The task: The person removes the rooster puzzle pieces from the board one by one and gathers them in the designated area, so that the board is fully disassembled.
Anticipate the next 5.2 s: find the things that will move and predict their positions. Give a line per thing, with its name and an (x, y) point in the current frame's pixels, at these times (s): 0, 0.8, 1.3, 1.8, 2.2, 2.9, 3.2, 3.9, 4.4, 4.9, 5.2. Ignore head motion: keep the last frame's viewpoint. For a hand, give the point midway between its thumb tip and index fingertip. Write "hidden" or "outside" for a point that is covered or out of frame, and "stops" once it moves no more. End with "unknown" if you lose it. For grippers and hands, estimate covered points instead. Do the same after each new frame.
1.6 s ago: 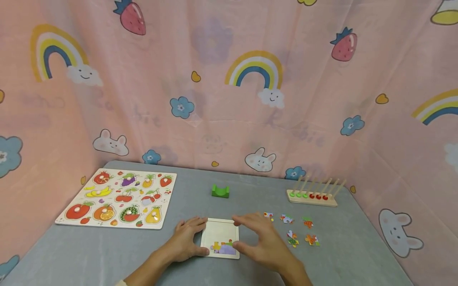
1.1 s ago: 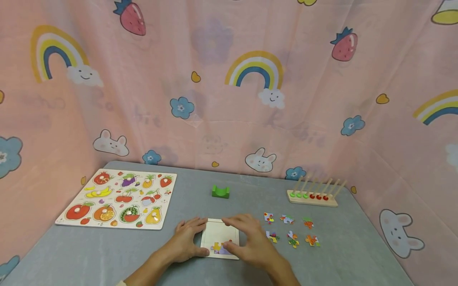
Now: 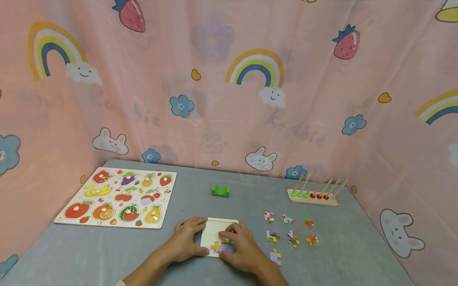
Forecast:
yellow and purple puzzle piece: (218, 247) (219, 248) (218, 249) (222, 244) (226, 244) (248, 246) (255, 247) (275, 247) (289, 252) (298, 255) (298, 258)
right hand: (225, 244) (229, 245) (225, 249) (228, 243) (233, 244) (252, 245) (260, 246) (280, 247) (294, 249) (301, 252) (301, 256)

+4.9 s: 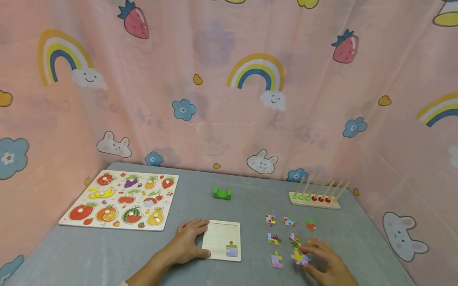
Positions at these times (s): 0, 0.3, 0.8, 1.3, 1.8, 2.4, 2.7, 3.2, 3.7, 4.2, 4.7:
right hand: (303, 255) (303, 258) (303, 261) (303, 248) (289, 240) (256, 233) (243, 233) (236, 239) (235, 244) stops

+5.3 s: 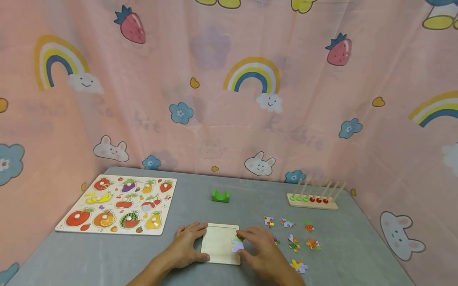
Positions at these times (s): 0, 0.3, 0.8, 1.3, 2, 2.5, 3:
green and purple corner puzzle piece: (238, 245) (245, 245) (264, 245) (281, 246) (309, 253) (315, 259) hidden
right hand: (243, 241) (249, 241) (269, 242) (286, 243) (312, 248) (319, 255) unknown

